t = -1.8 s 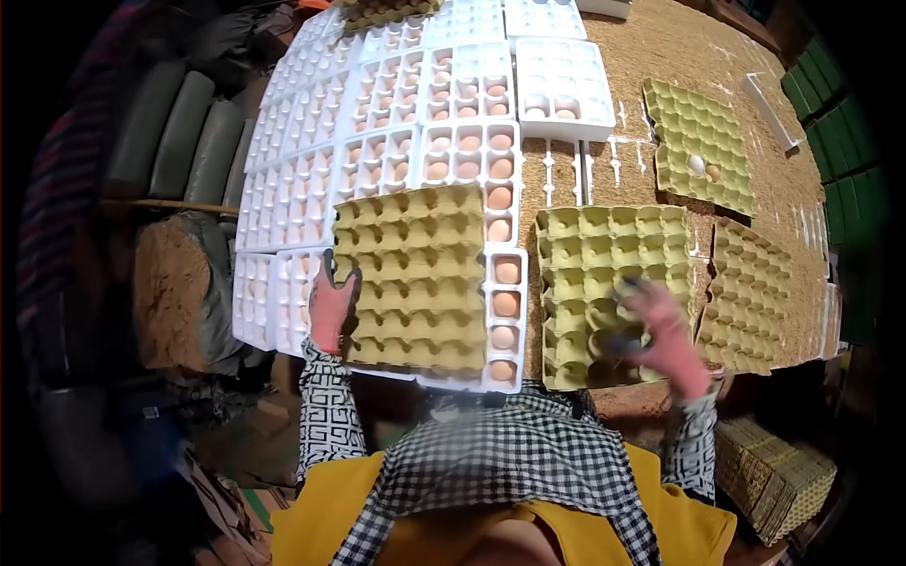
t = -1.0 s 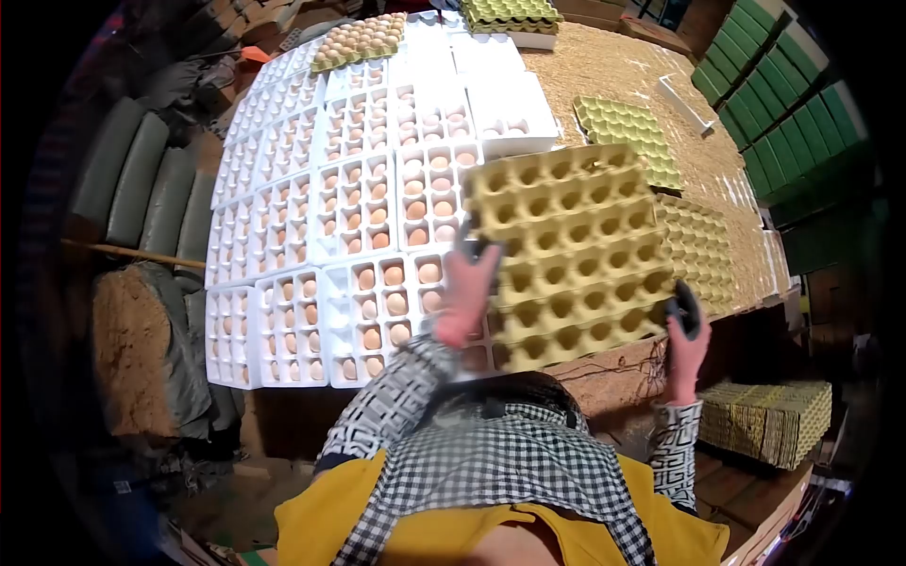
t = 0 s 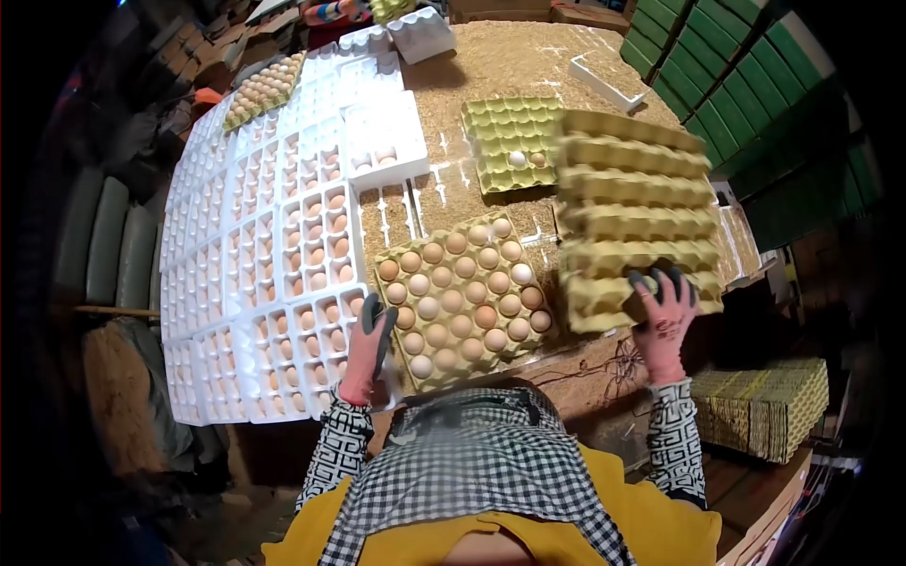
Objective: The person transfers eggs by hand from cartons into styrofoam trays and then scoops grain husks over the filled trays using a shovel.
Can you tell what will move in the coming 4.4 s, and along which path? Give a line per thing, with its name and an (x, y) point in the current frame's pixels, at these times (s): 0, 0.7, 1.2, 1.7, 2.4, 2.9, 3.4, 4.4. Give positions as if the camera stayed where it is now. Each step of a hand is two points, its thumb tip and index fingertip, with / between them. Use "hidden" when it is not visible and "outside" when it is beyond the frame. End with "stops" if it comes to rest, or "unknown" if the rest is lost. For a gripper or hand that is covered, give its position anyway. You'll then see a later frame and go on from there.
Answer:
tan empty egg carton: (637, 219) (613, 245) stops
green pulp carton for eggs: (462, 300) (462, 300) (467, 283) (314, 294) (323, 303) stops
white egg: (521, 273) (521, 273) (509, 218) (316, 229) (351, 275) stops
left hand: (387, 308)/(379, 294) (418, 319)/(401, 314) (389, 306)/(375, 295) (228, 324)/(233, 319) (223, 273)/(231, 265) (228, 306)/(227, 290) (207, 350)/(210, 341) (243, 324)/(238, 307)
right hand: (633, 321)/(630, 284) (559, 296)/(556, 263) (527, 265)/(527, 254) (334, 278)/(346, 261) (247, 265)/(240, 244) (254, 260)/(255, 244) (211, 321)/(209, 308) (254, 269)/(250, 249)

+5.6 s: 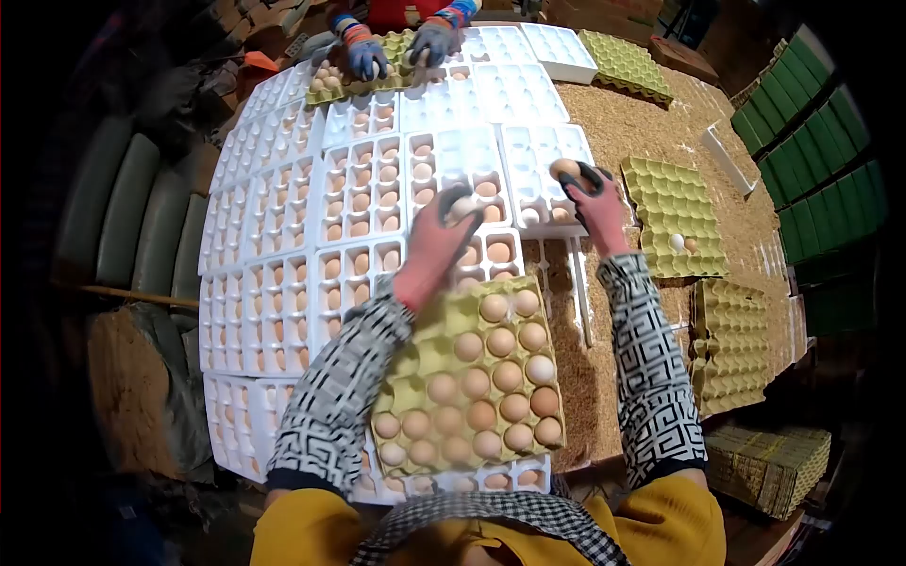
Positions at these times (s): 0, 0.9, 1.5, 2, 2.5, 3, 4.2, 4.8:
left hand: (478, 214)/(466, 191) (537, 174)/(539, 153) (457, 340)/(462, 307) (428, 290)/(444, 270) (432, 403)/(439, 374) (503, 149)/(482, 141) (459, 288)/(473, 260) (464, 385)/(460, 349)
right hand: (562, 185)/(574, 166) (622, 260)/(629, 231) (581, 321)/(565, 304) (580, 333)/(574, 291) (580, 258)/(593, 230) (575, 148)/(570, 128) (592, 383)/(596, 344) (549, 413)/(553, 382)

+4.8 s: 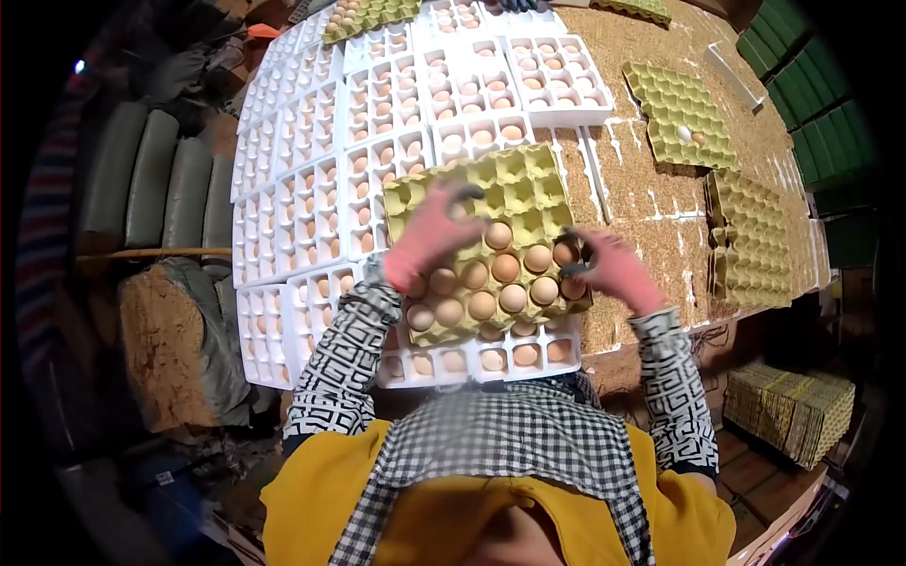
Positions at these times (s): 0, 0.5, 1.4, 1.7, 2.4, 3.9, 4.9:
left hand: (483, 221)/(479, 195) (492, 258)/(495, 222) (455, 40)/(457, 31) (453, 42)/(455, 34) (428, 42)/(428, 32) (358, 294)/(363, 259) (532, 21)/(515, 13)
right hand: (571, 266)/(572, 237) (567, 254)/(554, 227) (493, 33)/(496, 24) (496, 25)/(490, 16) (462, 40)/(458, 25) (483, 274)/(458, 244) outside

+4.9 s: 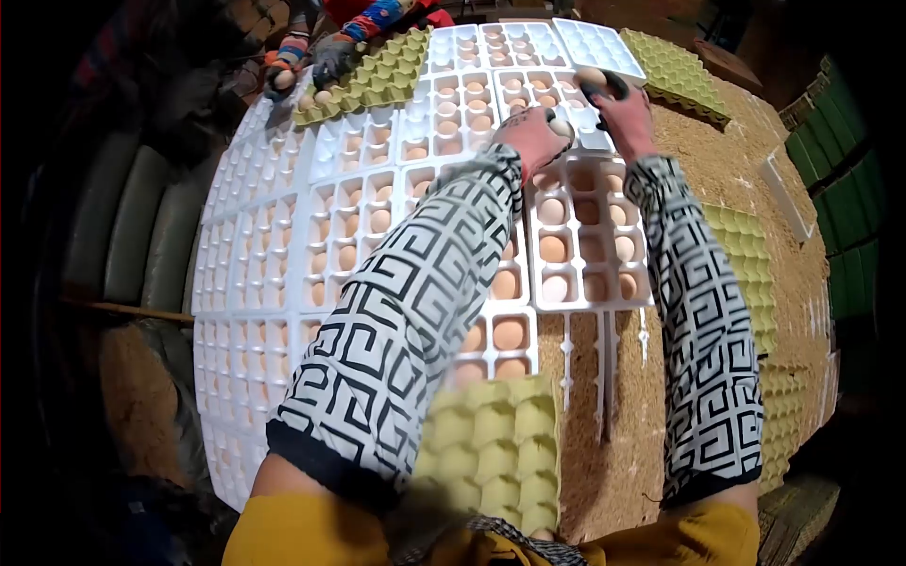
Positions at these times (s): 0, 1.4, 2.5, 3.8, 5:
green pulp carton for eggs: (481, 460) (481, 460) (481, 460) (444, 469) (748, 411)
left hand: (569, 140)/(545, 118) (466, 563)/(471, 543) (328, 179)/(320, 169) (321, 476)/(338, 451) (702, 544)/(700, 532)
right hand: (587, 91)/(595, 76) outside/(583, 546) (400, 125)/(418, 110) (528, 560)/(525, 536) (742, 486)/(730, 475)

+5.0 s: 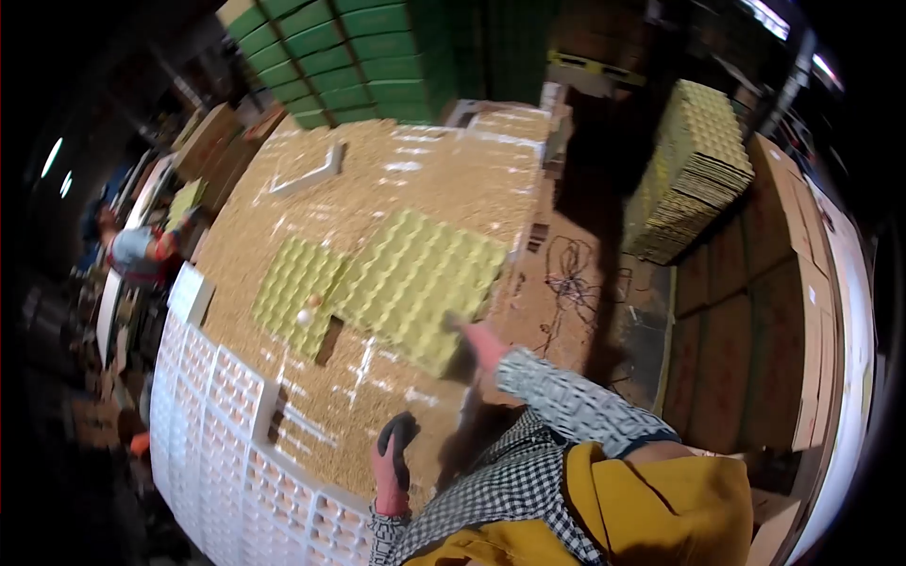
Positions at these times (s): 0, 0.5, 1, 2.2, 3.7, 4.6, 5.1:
green pulp carton for eggs: (418, 287) (522, 161) (718, 127) (711, 128) hidden hidden hidden
left hand: (395, 428)/(404, 417) (495, 295)/(497, 289) (654, 191)/(651, 186) (625, 204)/(620, 205) (496, 509)/(480, 509) outside outside
right hand: (447, 329)/(455, 328) (606, 211)/(594, 203) (727, 149)/(726, 151) (721, 149)/(711, 155) (492, 384)/(459, 371) (399, 496)/(378, 487) (382, 550)/(353, 540)

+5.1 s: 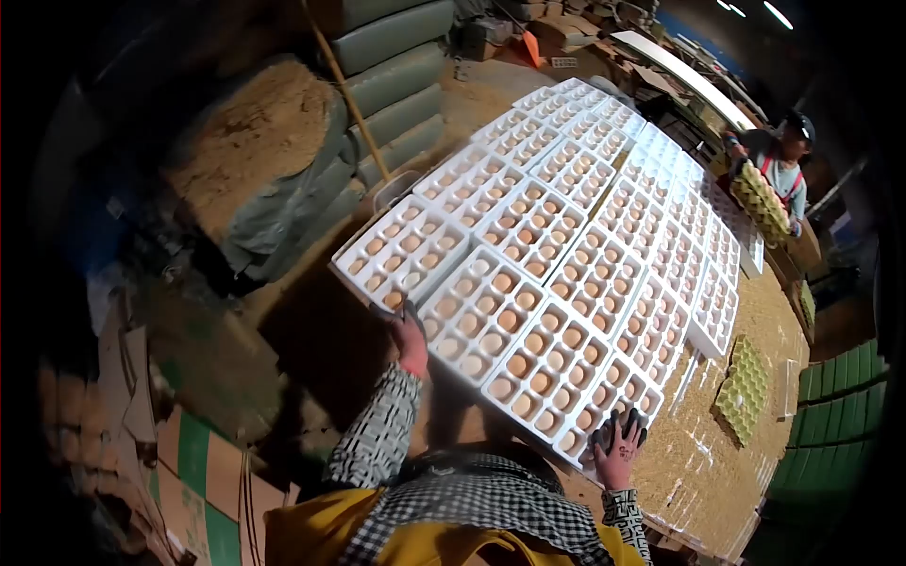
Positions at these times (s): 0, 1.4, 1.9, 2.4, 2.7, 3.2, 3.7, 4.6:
long-handled shovel: (357, 116) (357, 116) (353, 122) (359, 128) (333, 138) (227, 217) (219, 262) outside
left hand: (402, 300)/(379, 298) (263, 302)/(262, 303) (251, 199)/(238, 189) (243, 199)/(236, 194) (151, 234)/(148, 215) (245, 495)/(208, 486) (261, 483)/(252, 472) unknown
right hand: (594, 446)/(615, 421) (330, 201)/(337, 186) (325, 72)/(341, 66) (340, 78)/(344, 79) (305, 107)/(307, 99) (215, 260)/(198, 248) (231, 315)/(213, 308) outside

